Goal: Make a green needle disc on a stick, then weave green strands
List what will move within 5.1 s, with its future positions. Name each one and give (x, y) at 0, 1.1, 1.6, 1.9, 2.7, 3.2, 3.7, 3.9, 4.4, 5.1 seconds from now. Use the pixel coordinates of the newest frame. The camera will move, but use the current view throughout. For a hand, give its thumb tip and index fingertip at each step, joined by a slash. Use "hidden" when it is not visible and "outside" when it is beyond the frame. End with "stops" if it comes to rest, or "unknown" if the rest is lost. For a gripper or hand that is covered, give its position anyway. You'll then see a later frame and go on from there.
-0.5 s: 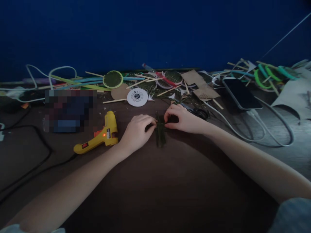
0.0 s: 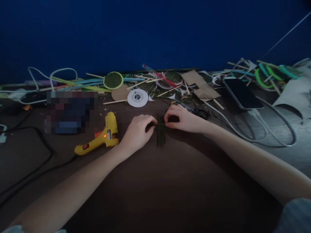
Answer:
right hand: (165, 125)/(167, 124) (164, 130)/(167, 125) (165, 130)/(167, 125) (165, 129)/(167, 126) (164, 128)/(166, 129) (164, 128)/(167, 129) (164, 128)/(166, 129) (164, 127)/(165, 129) (161, 127)/(164, 130) (161, 127)/(163, 131)

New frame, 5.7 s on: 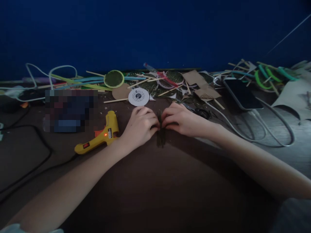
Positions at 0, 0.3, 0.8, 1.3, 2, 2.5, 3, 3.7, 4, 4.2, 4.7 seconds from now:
woven cross of green strands: (161, 129) (161, 129) (161, 129) (160, 127) (161, 129) (161, 129) (163, 129) (165, 131) (166, 133) (169, 140) (167, 142)
single thin green strand: hidden hidden hidden hidden hidden hidden hidden (185, 82) (193, 78) (194, 80) (183, 83)
left hand: (158, 127)/(158, 128) (157, 126)/(158, 128) (158, 127)/(158, 128) (149, 120)/(153, 122) (157, 125)/(157, 126) (158, 125)/(157, 126) (158, 133)/(165, 133) (158, 141)/(166, 135) (160, 143)/(166, 137) (165, 152)/(170, 142) (148, 115)/(153, 114)
right hand: (165, 126)/(164, 130) (164, 127)/(164, 129) (165, 126)/(164, 129) (168, 124)/(164, 130) (165, 126)/(164, 128) (164, 126)/(163, 128) (194, 90)/(190, 90) (187, 85)/(183, 83) (191, 81)/(187, 76) (193, 81)/(188, 76) (189, 83)/(186, 81)

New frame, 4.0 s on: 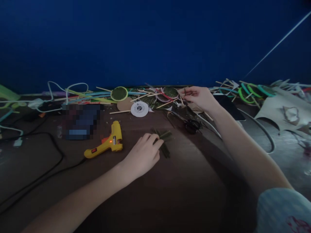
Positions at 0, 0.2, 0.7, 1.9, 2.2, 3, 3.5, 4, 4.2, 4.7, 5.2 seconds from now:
woven cross of green strands: (163, 140) (165, 147) (163, 148) (167, 147) (162, 147) stops
single thin green strand: (185, 96) (186, 97) (176, 101) (169, 120) (165, 123) (163, 130) (163, 136) (163, 138) (163, 139) (163, 140) hidden
left hand: (157, 149)/(163, 144) (162, 156)/(166, 148) (148, 126)/(152, 125) (165, 162)/(169, 152) (166, 163)/(167, 150) (159, 147)/(156, 135) (159, 147)/(158, 135) (159, 147)/(159, 135) (159, 148)/(159, 137) (159, 148)/(159, 141) (157, 146)/(160, 141)
right hand: (184, 98)/(180, 94) (185, 98)/(181, 94) (180, 101)/(178, 99) (173, 121)/(174, 123) (169, 124)/(170, 125) (168, 131)/(172, 134) (165, 138)/(170, 139) (167, 140)/(171, 139) (168, 141)/(172, 140) (165, 143)/(170, 141) (165, 144)/(169, 141)

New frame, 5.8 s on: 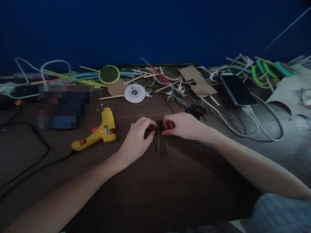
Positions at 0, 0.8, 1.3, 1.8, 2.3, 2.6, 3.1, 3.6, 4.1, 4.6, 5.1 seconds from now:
left hand: (152, 132)/(157, 129) (155, 131)/(157, 132) (154, 131)/(156, 132) (150, 129)/(156, 129) (156, 132)/(160, 133) (159, 131)/(158, 130) (157, 130)/(159, 132) stops
right hand: (163, 133)/(167, 129) (163, 134)/(167, 130) (163, 134)/(167, 129) (164, 130)/(167, 129) (166, 129)/(169, 128) (163, 125)/(162, 123) (164, 120)/(165, 119) (163, 126)/(163, 120) (164, 126)/(162, 123) stops

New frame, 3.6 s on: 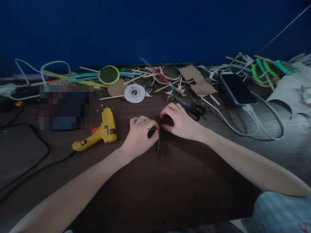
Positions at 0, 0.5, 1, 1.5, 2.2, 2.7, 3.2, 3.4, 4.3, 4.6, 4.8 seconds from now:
right hand: (163, 126)/(163, 120) (164, 125)/(162, 122) (166, 123)/(162, 124) (165, 124)/(160, 123) (162, 124)/(162, 125) (163, 137)/(164, 138) (162, 128)/(163, 131) (163, 124)/(164, 125) (166, 131)/(172, 130) (166, 129)/(170, 127) (164, 125)/(164, 126)

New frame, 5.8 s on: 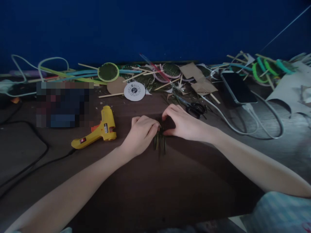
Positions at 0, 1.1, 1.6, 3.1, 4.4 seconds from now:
left hand: (156, 123)/(160, 131) (156, 124)/(158, 132) (156, 124)/(159, 131) (154, 131)/(155, 125) (146, 126)/(151, 123)
right hand: (164, 132)/(164, 123) (169, 125)/(165, 125) (165, 129)/(164, 123) (166, 130)/(168, 128) (163, 129)/(164, 124)

